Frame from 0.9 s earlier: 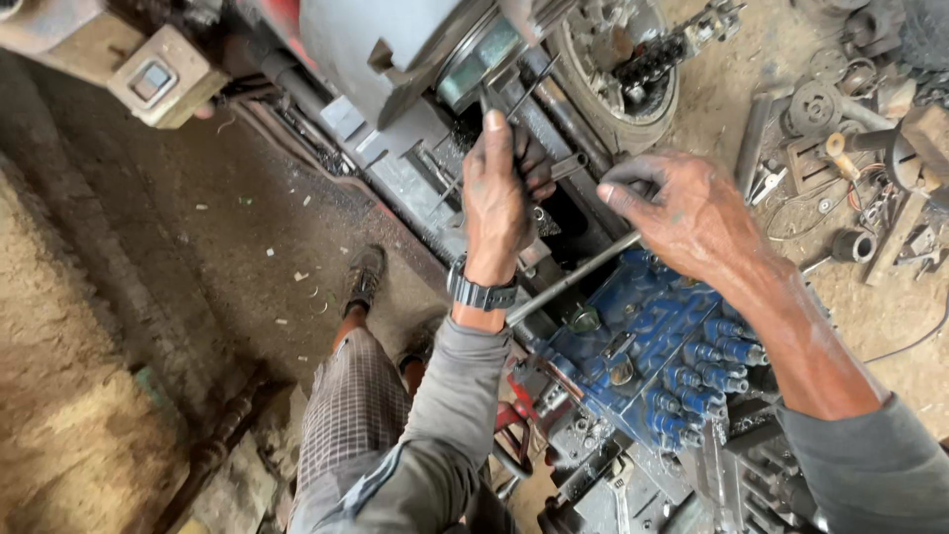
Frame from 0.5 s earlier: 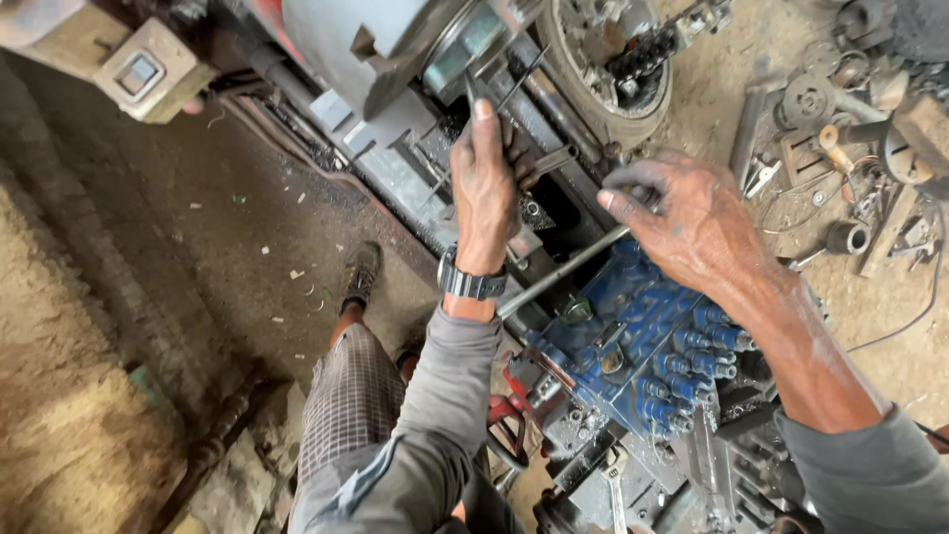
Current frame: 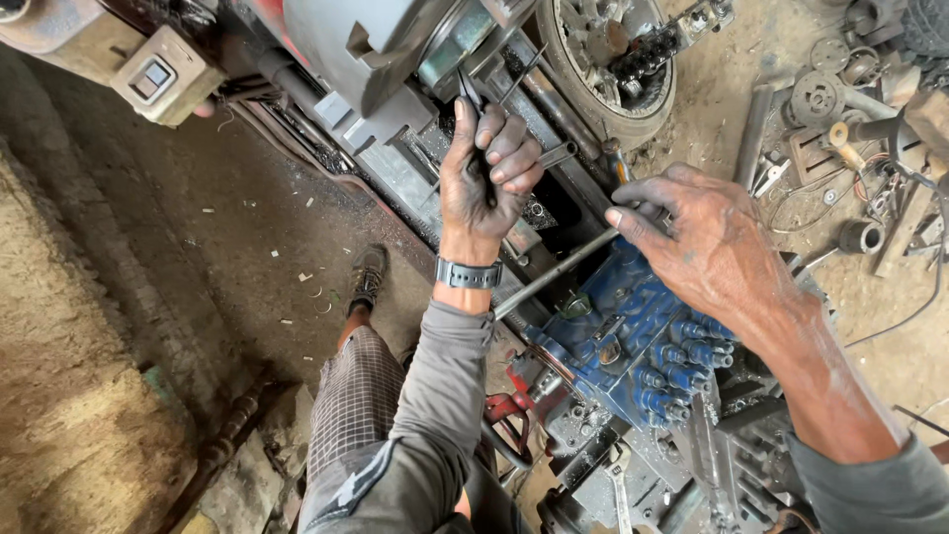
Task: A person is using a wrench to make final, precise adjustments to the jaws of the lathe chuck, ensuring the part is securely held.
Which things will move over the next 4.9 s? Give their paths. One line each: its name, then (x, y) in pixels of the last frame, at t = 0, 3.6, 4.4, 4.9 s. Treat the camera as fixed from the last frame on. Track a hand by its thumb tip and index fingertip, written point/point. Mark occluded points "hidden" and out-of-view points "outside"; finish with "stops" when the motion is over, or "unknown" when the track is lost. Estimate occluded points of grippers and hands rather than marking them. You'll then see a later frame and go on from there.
left hand: (460, 119)/(483, 160) (439, 213)/(476, 166) (453, 391)/(469, 382) outside
right hand: (616, 226)/(619, 213) outside outside outside

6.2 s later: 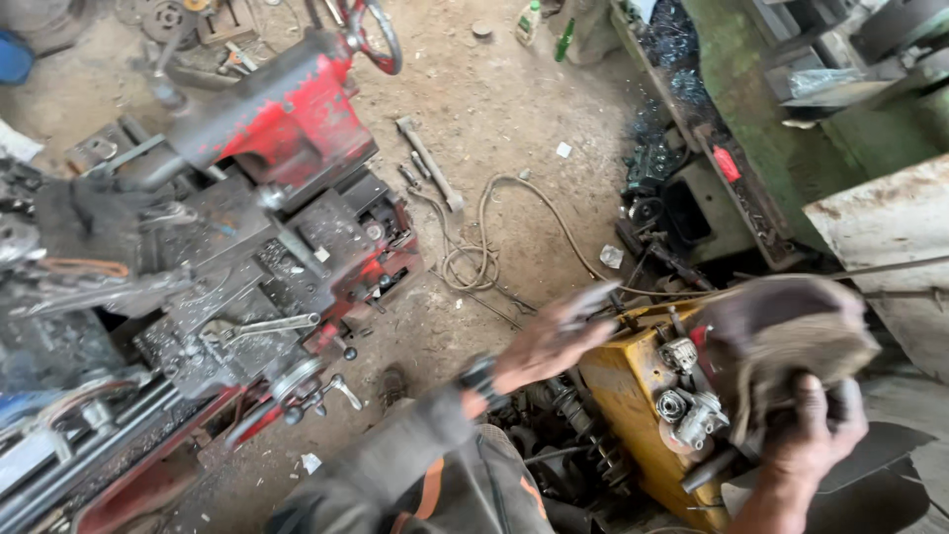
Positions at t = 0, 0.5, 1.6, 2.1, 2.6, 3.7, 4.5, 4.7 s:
dirty grey-brown rag: (786, 344) (581, 297) (589, 272) (688, 330) (690, 339) (618, 322) (626, 305) (601, 309)
left hand: (610, 342)/(619, 295) (600, 272)/(615, 291) (587, 314)/(592, 311) (647, 444)/(663, 372) (676, 326)/(694, 345) (613, 298)/(640, 316) (663, 341)/(624, 269) (615, 284)/(590, 237)
right hand: (809, 379)/(804, 372) (636, 324)/(616, 309) (621, 305)/(646, 267) (627, 331)/(632, 314) (655, 340)/(662, 331) (700, 360)/(648, 317) (629, 363)/(599, 315) (604, 362)/(574, 315)

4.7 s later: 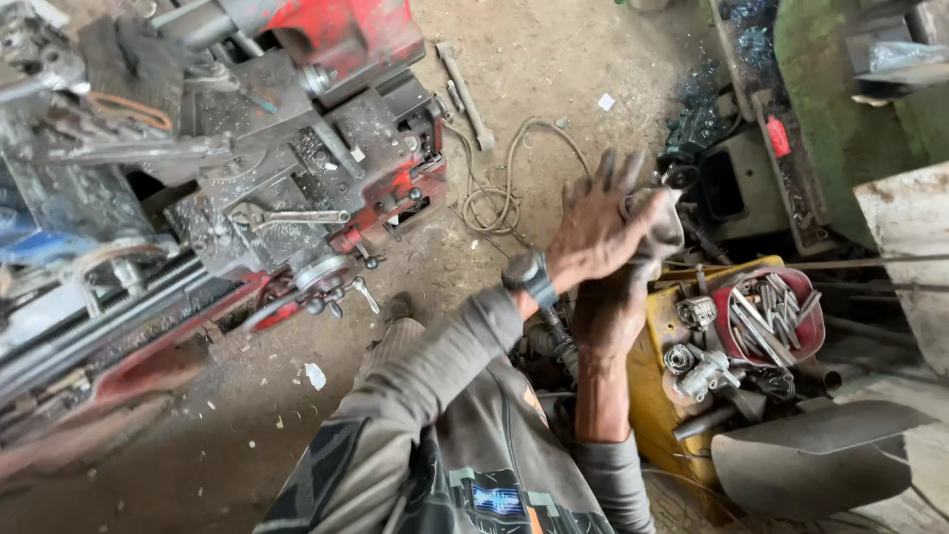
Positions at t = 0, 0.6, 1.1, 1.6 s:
dirty grey-brown rag: (655, 227) (636, 231) (664, 216) (719, 239)
left hand: (672, 207)/(653, 159) (669, 284)/(644, 206) (657, 239)/(653, 264) (709, 238)/(724, 242)
right hand: (656, 271)/(626, 229) (597, 252)/(611, 222) (689, 258)/(718, 201) (740, 297)/(703, 228)

